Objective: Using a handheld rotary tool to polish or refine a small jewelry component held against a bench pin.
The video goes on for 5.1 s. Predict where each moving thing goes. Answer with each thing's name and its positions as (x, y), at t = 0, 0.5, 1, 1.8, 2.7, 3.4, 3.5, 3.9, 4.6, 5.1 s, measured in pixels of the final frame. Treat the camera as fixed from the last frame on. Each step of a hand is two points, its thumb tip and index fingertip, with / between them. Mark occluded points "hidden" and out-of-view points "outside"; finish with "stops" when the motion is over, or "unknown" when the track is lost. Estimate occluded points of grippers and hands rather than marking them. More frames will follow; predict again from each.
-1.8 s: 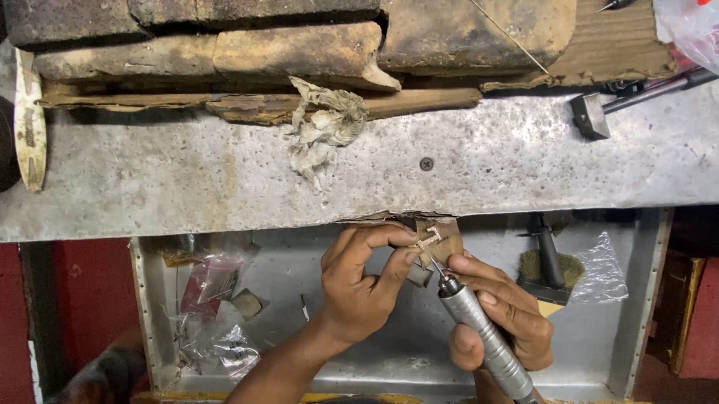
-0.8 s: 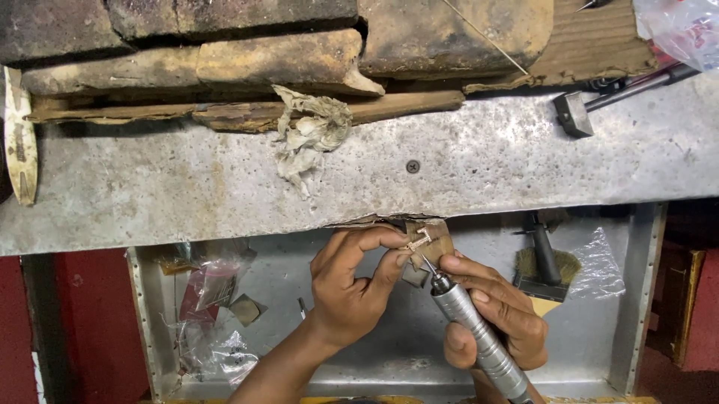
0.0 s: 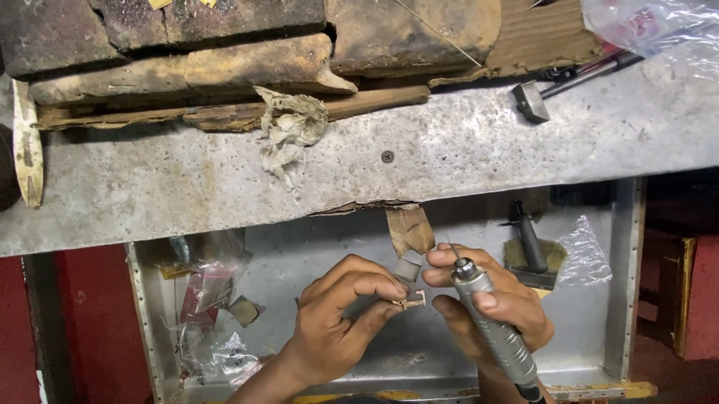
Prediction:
silver rotary tool handpiece: (495, 323) (497, 326) (495, 325) (496, 316) (465, 308) (463, 300) (464, 300) (495, 306) (468, 308) (459, 305)
small rose-gold jewelry piece: (411, 301) (414, 300) (417, 293) (431, 292) (381, 226) stops
left hand: (397, 302)/(401, 291) (400, 302)/(403, 287) (424, 308)/(407, 267) (431, 313)/(425, 301) (376, 246)/(372, 236) stops
right hand: (439, 305)/(477, 299) (439, 307)/(480, 301) (435, 301)/(480, 301) (445, 298)/(475, 287) (432, 316)/(451, 267) (436, 301)/(450, 266) (437, 300)/(453, 266) (481, 310)/(485, 273) (423, 308)/(450, 266) (418, 306)/(450, 268)

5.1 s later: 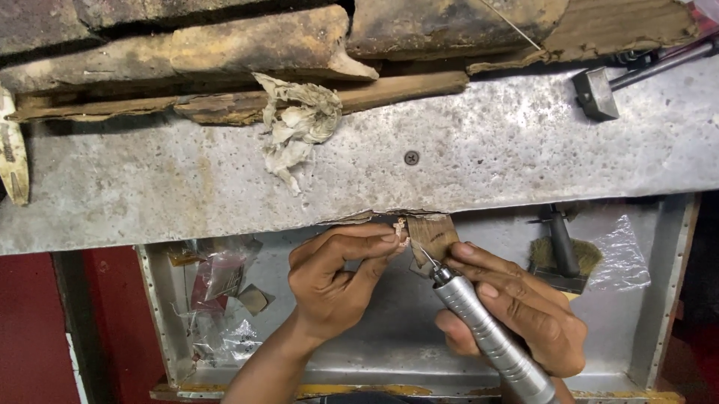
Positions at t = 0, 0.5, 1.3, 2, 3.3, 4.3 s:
right hand: (439, 325)/(479, 288) (442, 319)/(470, 280) stops

